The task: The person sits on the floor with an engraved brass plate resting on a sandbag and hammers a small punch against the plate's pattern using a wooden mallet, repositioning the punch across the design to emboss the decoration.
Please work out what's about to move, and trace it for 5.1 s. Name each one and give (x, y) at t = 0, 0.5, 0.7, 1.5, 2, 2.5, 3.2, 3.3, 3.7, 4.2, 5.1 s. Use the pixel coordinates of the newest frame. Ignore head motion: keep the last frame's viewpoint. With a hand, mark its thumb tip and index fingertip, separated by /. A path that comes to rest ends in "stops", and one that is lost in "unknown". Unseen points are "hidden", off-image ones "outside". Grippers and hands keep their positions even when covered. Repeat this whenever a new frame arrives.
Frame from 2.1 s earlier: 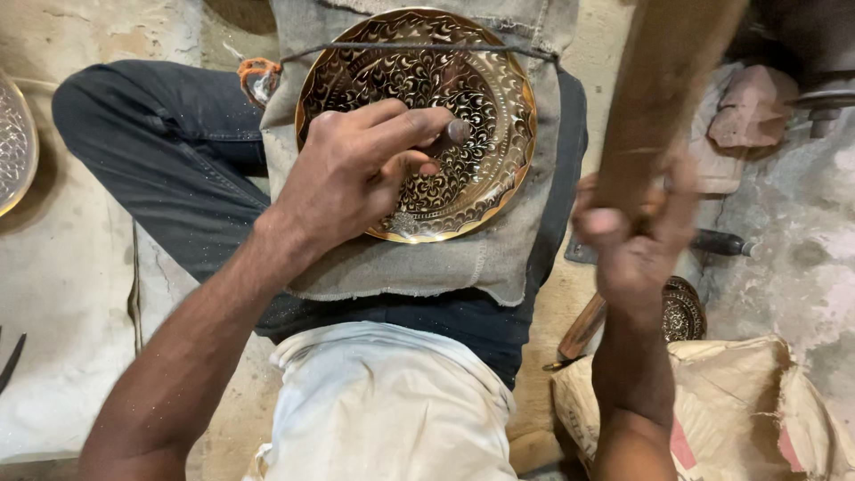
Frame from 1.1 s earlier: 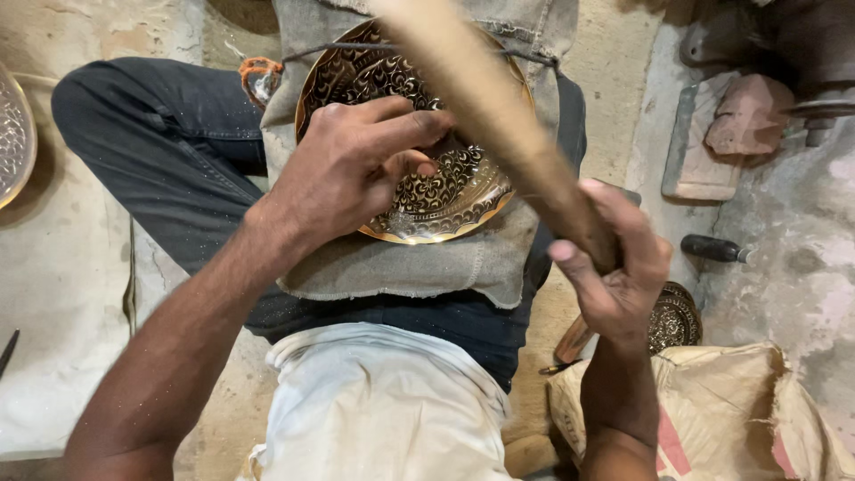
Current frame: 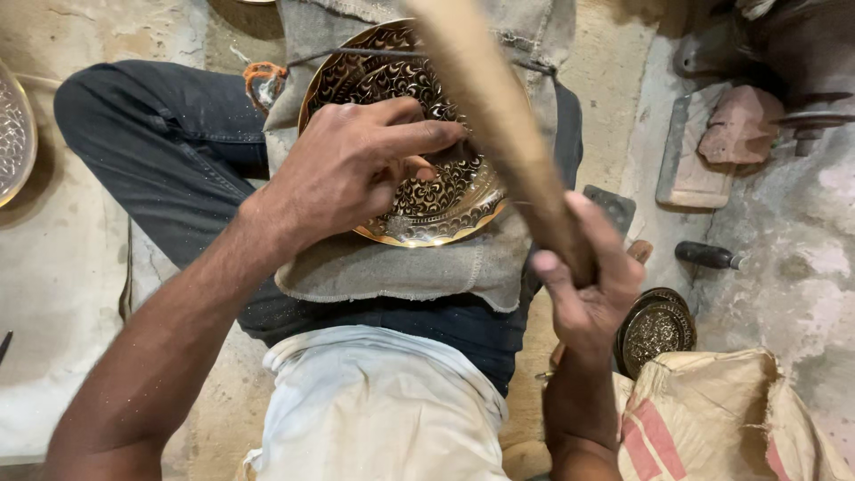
wooden mallet stick: (501, 127) (538, 127) (486, 127) (549, 135) (490, 111) (568, 40) (479, 101) (473, 102) (439, 117) (431, 115) (427, 116)
small metal punch: (460, 146) (460, 150) (453, 149) (451, 154) (365, 113) (315, 141) (376, 156) (383, 163) (388, 172) (384, 166) (381, 169)
left hand: (396, 159)/(458, 128) (422, 166)/(457, 134) (412, 163)/(455, 134) (410, 172)/(451, 142) (371, 130)/(389, 120) (346, 181)/(328, 135) (385, 187)/(391, 141) (386, 189)/(395, 146) (377, 195)/(386, 155) (378, 195)/(387, 160) (369, 192)/(383, 163)
right hand: (532, 249)/(578, 200) (539, 258)/(588, 207) (510, 258)/(547, 200) (536, 260)/(583, 205) (504, 240)/(541, 184) (521, 97)/(569, 56) (542, 220)/(593, 136) (541, 225)/(589, 139) (528, 233)/(555, 146) (518, 200)/(525, 120) (513, 216)/(519, 141)

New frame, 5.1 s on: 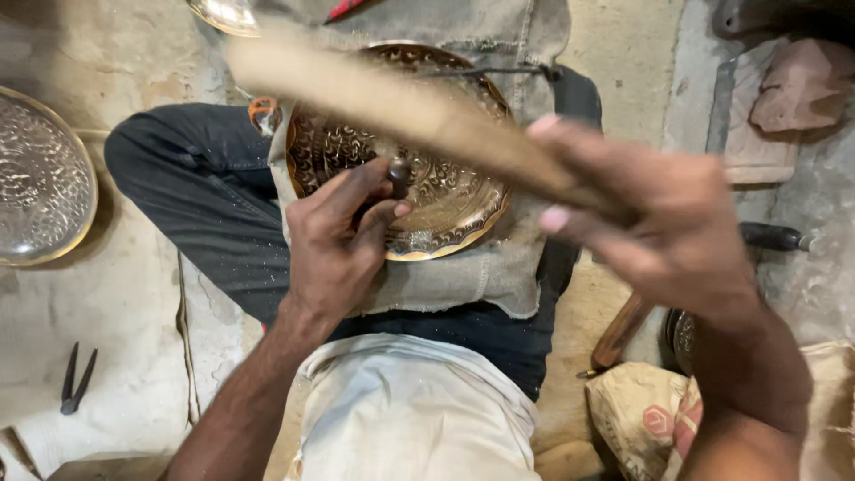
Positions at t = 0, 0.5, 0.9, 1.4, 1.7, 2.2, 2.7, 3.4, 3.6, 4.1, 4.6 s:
wooden mallet stick: (434, 123) (445, 111) (444, 114) (450, 163) (510, 119) (586, 111) (527, 122) (471, 84) (422, 128) (442, 134) (440, 129)
small metal punch: (398, 178) (401, 176) (405, 175) (410, 176) (413, 176) (417, 179) (419, 180) (399, 172) (402, 174) (405, 177) (409, 176)
right hand: (533, 215)/(530, 138) (533, 234)/(540, 155) (537, 242)/(536, 173) (539, 252)/(541, 179) (546, 246)/(564, 173) (555, 231)/(585, 147) (547, 241)/(574, 160) (560, 200)/(577, 122) (536, 206)/(520, 144) (548, 203)/(540, 130) (550, 221)/(547, 146)

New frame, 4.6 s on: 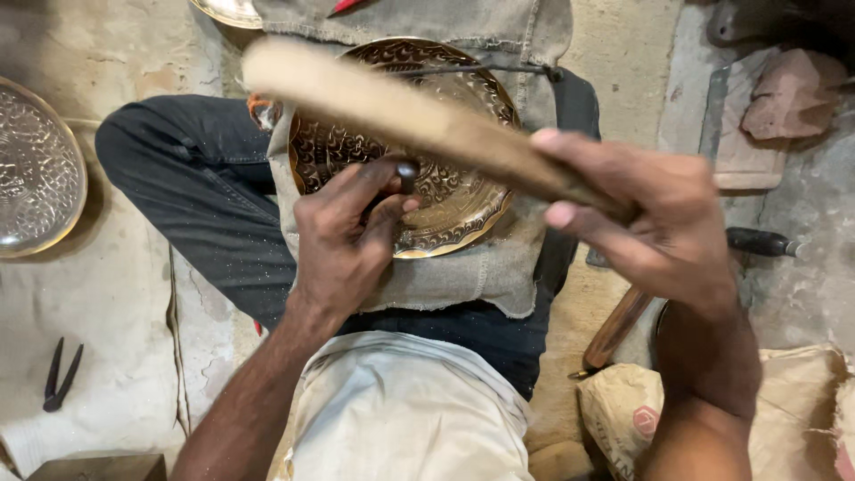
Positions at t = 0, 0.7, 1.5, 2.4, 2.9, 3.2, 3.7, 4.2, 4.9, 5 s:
wooden mallet stick: (438, 127) (447, 127) (656, 83) (469, 108) (476, 110) (453, 141) (502, 132) (468, 139) (473, 131) (470, 115)
small metal punch: (406, 174) (413, 169) (424, 169) (425, 168) (436, 170) (439, 167) (444, 161) (428, 165) (410, 161) (408, 158)
left hand: (401, 194)/(410, 166) (398, 195)/(410, 168) (406, 192)/(421, 162) (404, 187)/(422, 161) (417, 184)/(441, 147) (402, 182)/(443, 145) (419, 182)/(440, 150) (408, 185)/(443, 151) (394, 182)/(417, 151) (397, 181)/(410, 144)
right hand: (546, 222)/(544, 147) (566, 225)/(582, 146) (593, 214)/(627, 129) (557, 236)/(567, 169) (558, 228)/(606, 155) (558, 217)/(592, 158) (574, 216)/(621, 144) (571, 235)/(613, 167) (564, 248)/(597, 175) (570, 236)/(604, 160)

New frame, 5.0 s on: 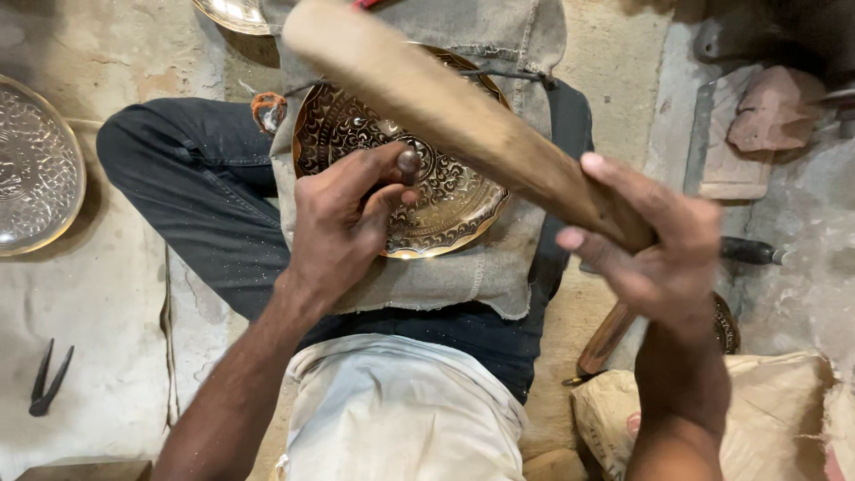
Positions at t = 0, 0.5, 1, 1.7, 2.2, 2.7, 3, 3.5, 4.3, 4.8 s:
wooden mallet stick: (468, 123) (520, 105) (441, 121) (447, 132) (526, 108) (604, 108) (622, 107) (604, 112) (479, 131) (456, 145)
small metal punch: (407, 164) (408, 161) (410, 162) (412, 166) (418, 165) (428, 162) stops
left hand: (396, 187)/(409, 150) (396, 186)/(409, 156) (394, 184)/(412, 152) (388, 182)/(411, 157) (384, 187)/(418, 146) (385, 187)/(429, 142) (389, 187)/(432, 154) (377, 193)/(432, 145) (380, 182)/(424, 142) (379, 184)/(426, 151)
right hand: (565, 242)/(598, 167) (544, 191)/(575, 106) (542, 213)/(560, 136) (545, 242)/(559, 171) (555, 230)/(582, 165) (573, 225)/(617, 153) (576, 231)/(621, 152) (575, 232)/(616, 173) (547, 254)/(593, 182) (538, 246)/(564, 185)

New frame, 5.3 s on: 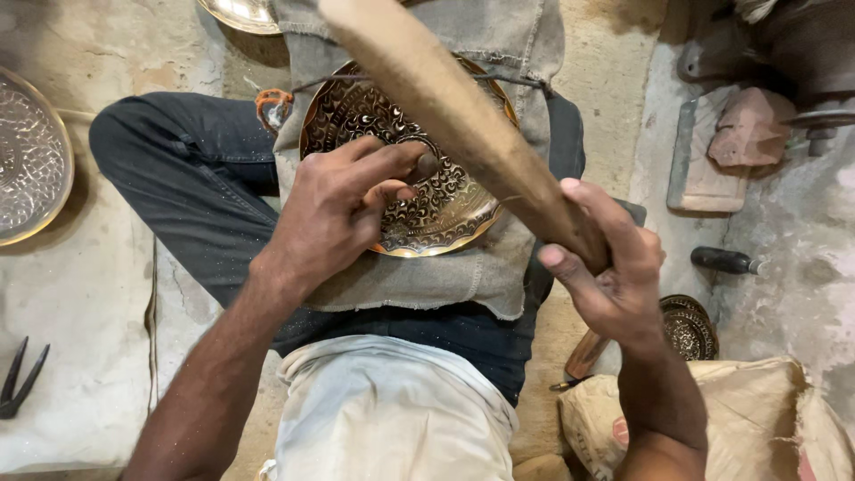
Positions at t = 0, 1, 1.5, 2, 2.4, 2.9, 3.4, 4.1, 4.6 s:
wooden mallet stick: (468, 127) (477, 90) (434, 136) (475, 106) (455, 110) (510, 108) (534, 107) (427, 113) (563, 93)
small metal punch: (425, 166) (401, 148) (397, 163) (403, 146) (407, 144) (413, 143) (417, 145) (395, 161) (395, 154)
left hand: (369, 189)/(418, 156) (402, 172)/(401, 136) (394, 169)/(399, 128) (391, 165)/(401, 127) (396, 169)/(406, 144) (387, 166)/(413, 128) (389, 164)/(420, 133) (383, 181)/(392, 142) (375, 179)/(391, 141)
right hand: (540, 257)/(563, 189) (542, 202)/(558, 131) (538, 208)/(541, 138) (556, 220)/(570, 149) (543, 218)/(557, 144) (552, 211)/(577, 143) (556, 211)/(573, 145) (525, 219)/(549, 146) (540, 193)/(574, 122)

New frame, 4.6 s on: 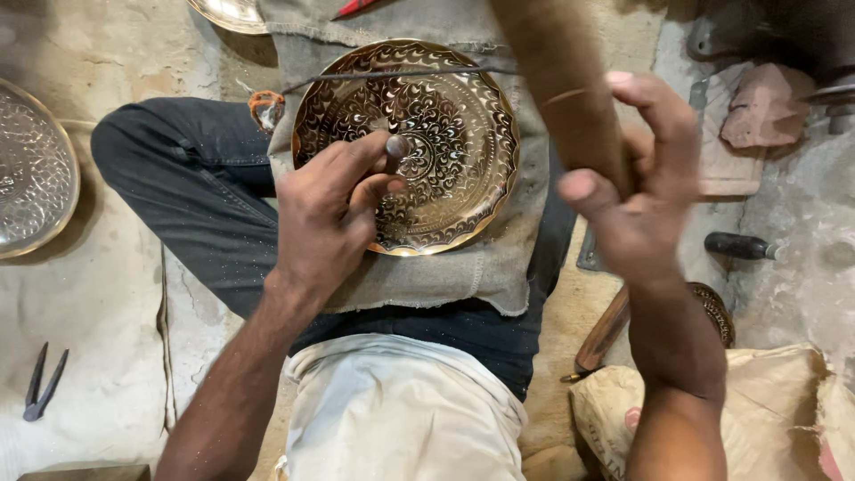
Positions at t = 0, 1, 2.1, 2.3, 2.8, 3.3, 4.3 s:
wooden mallet stick: (564, 80) (500, 96) (434, 146) (438, 147) (461, 122) (520, 89) (456, 104)
left hand: (376, 176)/(391, 137) (368, 182)/(397, 141) (373, 173)/(410, 140) (366, 177)/(408, 148) (369, 180)/(388, 147) (382, 175)/(390, 142) (395, 181)/(397, 148)
right hand: (543, 184)/(577, 109) (538, 209)/(572, 131) (532, 245)/(564, 180) (534, 251)/(552, 184) (546, 258)/(578, 186) (530, 196)/(562, 122) (541, 215)/(557, 150)

